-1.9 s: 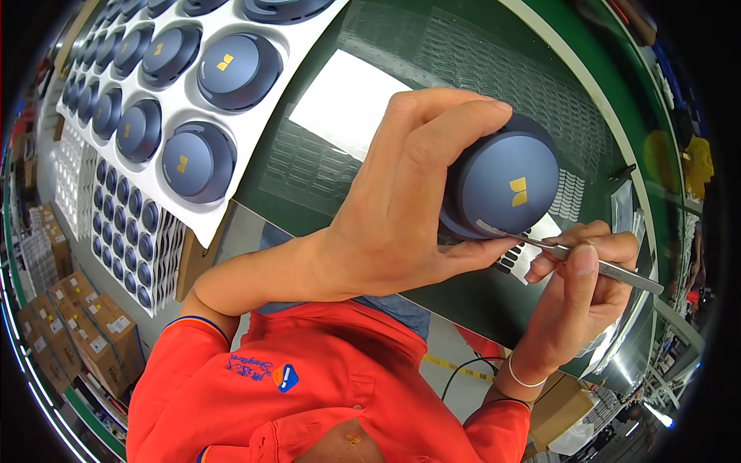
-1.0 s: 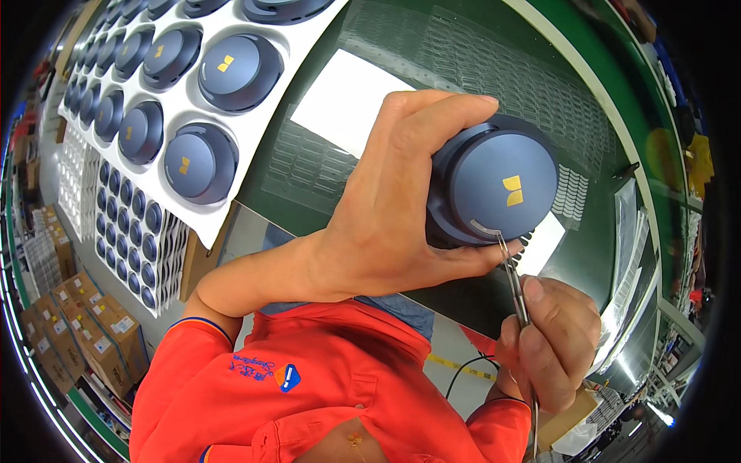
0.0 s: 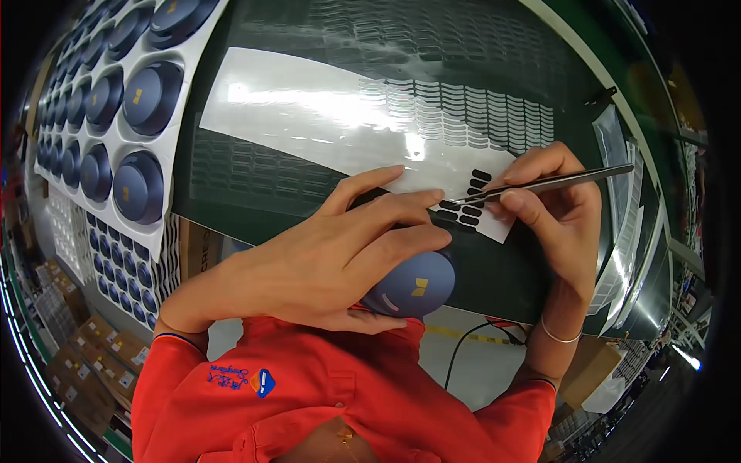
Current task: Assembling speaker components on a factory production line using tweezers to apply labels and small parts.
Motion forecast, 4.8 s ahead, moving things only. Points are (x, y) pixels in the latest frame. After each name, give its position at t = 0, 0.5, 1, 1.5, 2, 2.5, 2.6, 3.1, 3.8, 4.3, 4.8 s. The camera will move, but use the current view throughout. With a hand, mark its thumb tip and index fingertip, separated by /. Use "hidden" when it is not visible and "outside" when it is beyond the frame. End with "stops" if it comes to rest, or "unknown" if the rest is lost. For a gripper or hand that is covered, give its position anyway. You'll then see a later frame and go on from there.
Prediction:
metal tweezers: (542, 185) (536, 185) (596, 197) (572, 237) (543, 239) (546, 229) (546, 228) (551, 221) (533, 258) (528, 273) (523, 273)
blue earcup shell with gold logo: (411, 278) (414, 273) (374, 192) (330, 189) (313, 246) (314, 256) (314, 257) (319, 263) (304, 257) (303, 258) (303, 263)
left hand: (400, 317)/(445, 243) (402, 314)/(443, 225) (333, 294)/(362, 96) (393, 236)/(308, 43) (397, 275)/(222, 102) (379, 248)/(227, 123) (383, 242)/(231, 119) (385, 247)/(234, 130) (368, 240)/(216, 130) (365, 233)/(220, 131) (362, 230)/(217, 140)
right hand: (506, 197)/(516, 180) (499, 195)/(511, 181) (588, 195)/(591, 182) (537, 228)/(576, 200) (531, 215)/(544, 206) (528, 205)/(537, 197) (533, 206)/(541, 198) (542, 196)/(537, 188) (488, 240)/(548, 213) (501, 242)/(526, 232) (491, 247)/(519, 232)

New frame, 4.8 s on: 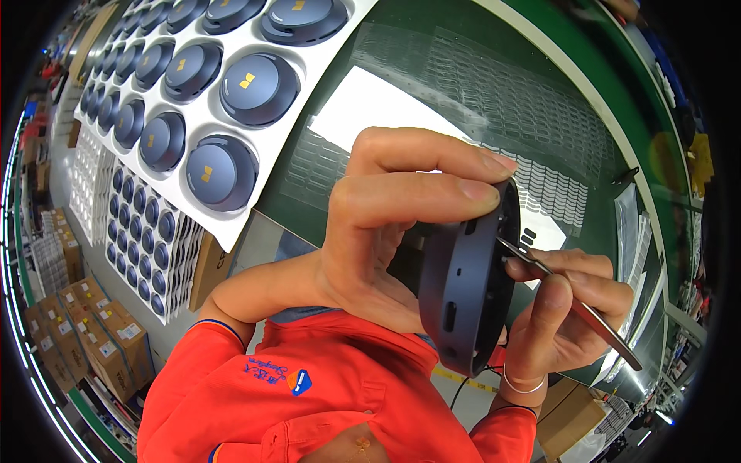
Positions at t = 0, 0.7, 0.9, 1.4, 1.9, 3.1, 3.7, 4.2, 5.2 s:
metal tweezers: (572, 300) (570, 312) (571, 306) (574, 304) (575, 296) (548, 331) (551, 319) (610, 386) hidden
blue earcup shell with gold logo: (470, 278) (471, 280) (472, 279) (473, 279) (469, 279) (469, 282) (452, 311) (257, 201) outside
left hand: (485, 262)/(475, 189) (485, 264)/(483, 192) (483, 266)/(481, 193) (487, 273)/(487, 191) (491, 289)/(485, 189) (485, 301)/(488, 191) (457, 344)/(479, 256) (294, 258)/(192, 72) (126, 7)/outside
right hand: (558, 282)/(571, 276) (558, 298)/(577, 290) (559, 291)/(577, 283) (547, 295)/(586, 285) (552, 282)/(584, 267) (494, 323)/(556, 320) (457, 341)/(479, 313) (620, 354)/(608, 292) (634, 239)/(613, 209)

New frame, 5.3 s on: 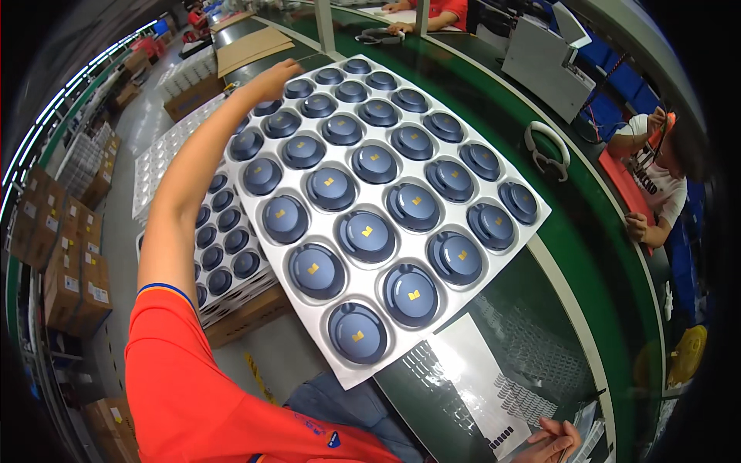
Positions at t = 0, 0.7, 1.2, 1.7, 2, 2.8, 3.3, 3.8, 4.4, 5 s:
metal tweezers: hidden (575, 427) (573, 433) (552, 421) (551, 418) (540, 406) (542, 408) (541, 450) (536, 444) (533, 442)
blue earcup shell with gold logo: hidden (235, 126) (226, 93) (435, 414) (471, 442) (469, 449) (472, 445) (505, 416) (506, 407) (507, 406)
curved gray adhesive strip: hidden hidden hidden hidden hidden hidden (504, 396) (500, 435) (492, 426) (492, 425)
left hand: (276, 87)/(302, 73) (223, 143)/(246, 116) (238, 106)/(232, 66) (417, 427)/(460, 384) (455, 456)/(497, 421) (456, 455)/(493, 421) (458, 453)/(496, 420) (486, 437)/(524, 391) (489, 417)/(514, 381) (488, 418)/(513, 381)
right hand: (571, 440)/(565, 423) (582, 417)/(571, 404) (575, 432)/(580, 403) (575, 424)/(559, 410) (543, 411)/(541, 408) (533, 398)/(532, 398) (529, 402)/(531, 399) (541, 446)/(548, 443) (534, 437)/(538, 436) (532, 435)/(538, 433)

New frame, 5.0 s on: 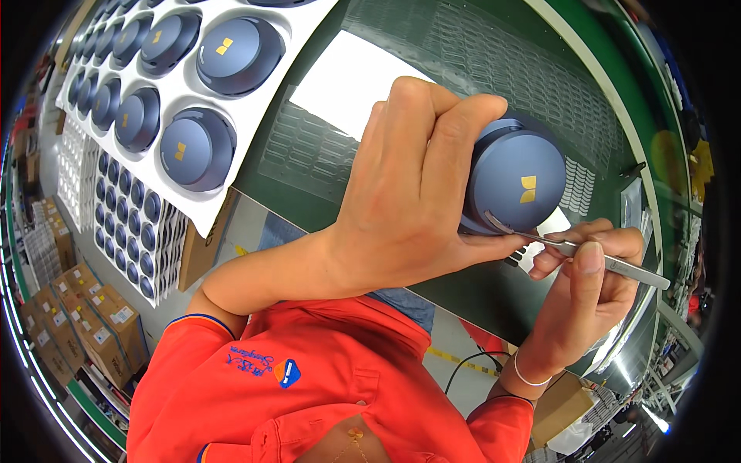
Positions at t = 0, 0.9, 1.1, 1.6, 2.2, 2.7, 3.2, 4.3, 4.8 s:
metal tweezers: (593, 257) (576, 293) (520, 318) (519, 323) (600, 256) (561, 251) (561, 250) (602, 314) (596, 301)
blue earcup shell with gold logo: (513, 176) (505, 174) (504, 174) (504, 176) (455, 254) (443, 309) (442, 309) (469, 217) (478, 274)
curved gray adhesive strip: (498, 222) (488, 216) (484, 216) (485, 214) (418, 268) (413, 322) (417, 320) hidden hidden
left hand: (488, 208)/(498, 106) (487, 203)/(488, 104) (496, 215)/(489, 107) (506, 227)/(486, 105) (432, 293)/(474, 194) (423, 330)/(470, 272) (426, 329)/(473, 270) (480, 374)/(504, 109) (477, 363)/(521, 131)
right hand: (586, 240)/(596, 236) (561, 284)/(590, 271) (485, 307)/(535, 318) (483, 314)/(527, 328) (593, 256)/(601, 239) (524, 257)/(536, 244) (525, 253)/(536, 242) (595, 306)/(607, 284) (588, 290)/(600, 272)

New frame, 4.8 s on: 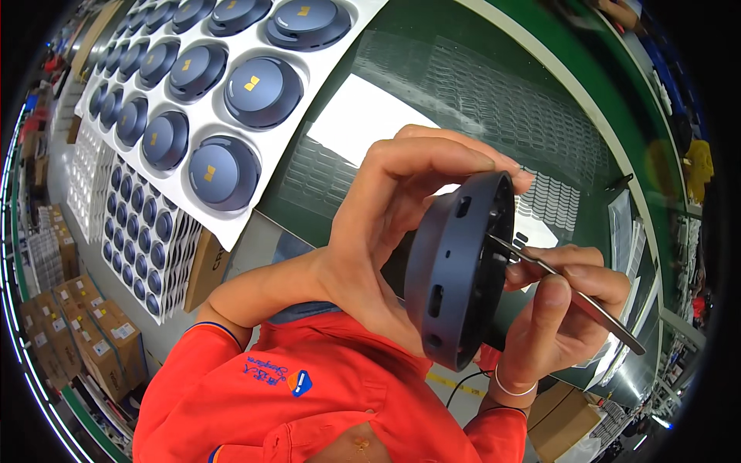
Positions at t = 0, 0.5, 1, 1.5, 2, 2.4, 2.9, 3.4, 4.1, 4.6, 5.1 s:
metal tweezers: (570, 292) (570, 291) (569, 290) (569, 295) (564, 317) (524, 351) (554, 345) (563, 314) (603, 293) (558, 266) (554, 211)
blue earcup shell with gold logo: (461, 270) (462, 275) (463, 277) (464, 280) (464, 281) (464, 287) (467, 310) (463, 307) (44, 107) (84, 94) (84, 96)
left hand: (469, 353)/(485, 158) (471, 354)/(484, 160) (473, 359)/(483, 158) (482, 348)/(480, 162) (481, 337)/(483, 166) (487, 311)/(481, 176) (486, 296)/(491, 207) (483, 316)/(504, 219) (83, 102)/(68, 67) (90, 106)/(98, 74) (111, 48)/(103, 63)
right hand: (559, 281)/(572, 268) (556, 276)/(567, 267) (544, 276)/(575, 266) (552, 281)/(565, 268) (518, 290)/(564, 281) (488, 318)/(524, 323) (530, 366)/(563, 358) (474, 306)/(488, 298) (609, 308)/(582, 249) (546, 253)/(526, 200) (552, 196)/(526, 162)

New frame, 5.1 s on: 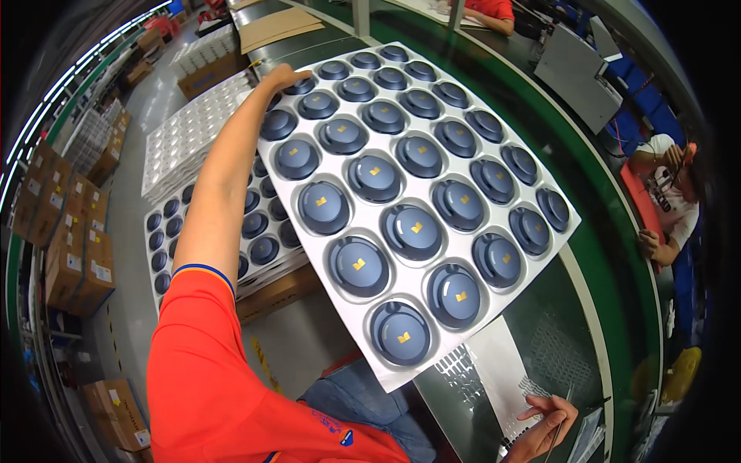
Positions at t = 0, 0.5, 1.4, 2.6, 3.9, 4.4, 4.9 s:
metal tweezers: (559, 422) (564, 432) outside (559, 419) (564, 450) (560, 443) (558, 441)
blue earcup shell with gold logo: (299, 84) (310, 85) (506, 377) (493, 444) (524, 415) (530, 404) (530, 404)
left hand: (310, 74)/(291, 76) (326, 82)/(308, 75) (508, 385)/(512, 354) (466, 450)/(519, 426) (504, 433)/(555, 391) (514, 421)/(558, 377) (513, 421)/(555, 379)
right hand: (563, 417)/(558, 398) (571, 419)/(561, 404) (568, 462)/(564, 433) (552, 410)/(551, 410) (571, 444)/(573, 443) (563, 434)/(559, 435) (564, 433)/(559, 435)

